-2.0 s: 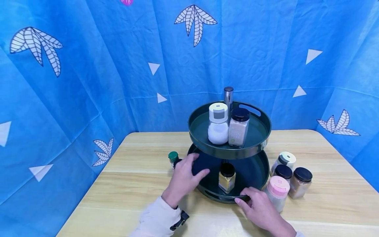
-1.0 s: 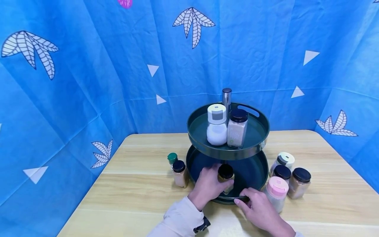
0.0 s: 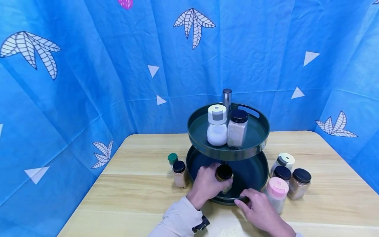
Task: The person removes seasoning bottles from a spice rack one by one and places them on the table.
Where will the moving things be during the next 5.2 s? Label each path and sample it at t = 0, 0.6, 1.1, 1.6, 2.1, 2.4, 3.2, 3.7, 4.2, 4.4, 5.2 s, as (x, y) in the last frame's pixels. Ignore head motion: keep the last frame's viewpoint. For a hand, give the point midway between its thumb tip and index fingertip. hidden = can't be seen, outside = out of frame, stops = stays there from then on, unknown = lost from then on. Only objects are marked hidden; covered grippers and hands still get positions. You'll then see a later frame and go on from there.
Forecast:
small black-lidded jar of yellow spice: (224, 178) (221, 177) (218, 175) (212, 174) (208, 173) (205, 172) (197, 171) (192, 170) (187, 169) (184, 169) (173, 170)
left hand: (225, 175) (223, 172) (219, 170) (214, 169) (208, 167) (206, 166) (198, 165) (193, 164) (186, 164) (183, 163) (172, 164)

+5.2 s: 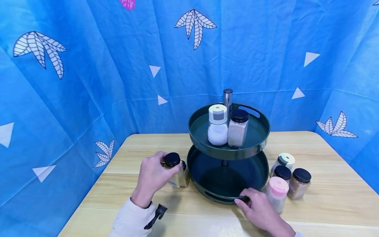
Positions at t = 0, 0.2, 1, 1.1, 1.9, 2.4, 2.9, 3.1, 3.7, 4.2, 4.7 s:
small black-lidded jar of yellow spice: (174, 169) (171, 169) (164, 172) stops
left hand: (173, 163) (170, 163) (161, 167) (161, 167) (162, 168) (164, 168) (165, 169) (165, 169) (165, 169) (164, 169) (158, 161)

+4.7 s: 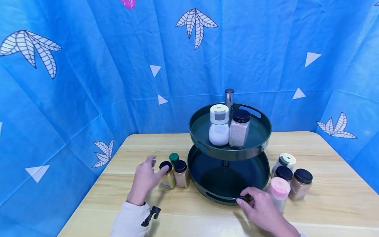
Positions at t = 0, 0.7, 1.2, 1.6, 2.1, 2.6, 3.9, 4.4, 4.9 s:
square black-lidded jar of pale seasoning: (239, 128) (239, 128) (242, 128) (247, 127) (247, 127) (248, 127) (250, 125) (253, 123) (255, 122)
left hand: (158, 161) (217, 148) (232, 153) (242, 153) stops
right hand: (237, 200) (257, 134) (243, 119) (245, 118) (246, 120) (245, 119) (249, 116) (251, 114) (254, 113)

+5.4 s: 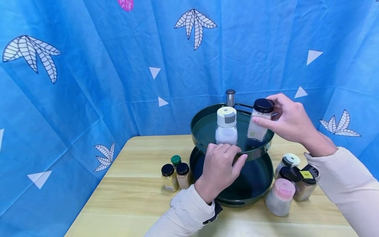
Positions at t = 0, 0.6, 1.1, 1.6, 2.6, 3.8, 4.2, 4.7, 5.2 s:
square black-lidded jar of pale seasoning: (260, 120) (265, 118) (270, 117) (276, 117) (287, 120) (295, 127) (298, 131) (303, 136) (305, 141)
right hand: (258, 112) (264, 109) (269, 108) (275, 107) (286, 111) (295, 118) (298, 121) (301, 127) (304, 132)

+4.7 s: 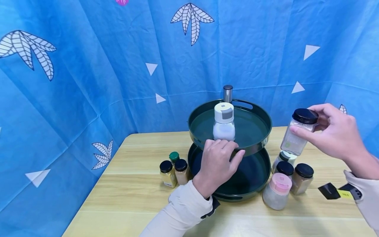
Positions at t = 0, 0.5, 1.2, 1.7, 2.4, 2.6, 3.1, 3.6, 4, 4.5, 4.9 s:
square black-lidded jar of pale seasoning: (299, 132) (301, 137) (305, 144) (306, 150) (308, 159) (308, 161) (308, 168) (308, 173) (306, 178) (304, 183) (303, 185)
right hand: (297, 123) (300, 128) (303, 135) (306, 141) (308, 149) (308, 152) (307, 159) (306, 163) (304, 169) (301, 175) (299, 179)

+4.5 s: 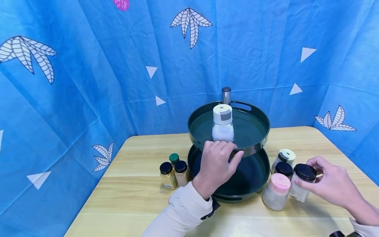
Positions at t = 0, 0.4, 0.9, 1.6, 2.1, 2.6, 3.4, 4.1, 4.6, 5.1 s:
square black-lidded jar of pale seasoning: (302, 182) (301, 185) (301, 189) (301, 193) (300, 194) (301, 195) (301, 195) hidden hidden hidden
right hand: (299, 175) (298, 179) (297, 183) (299, 187) (299, 188) (300, 190) (307, 167) (257, 138) (251, 144) (251, 144)

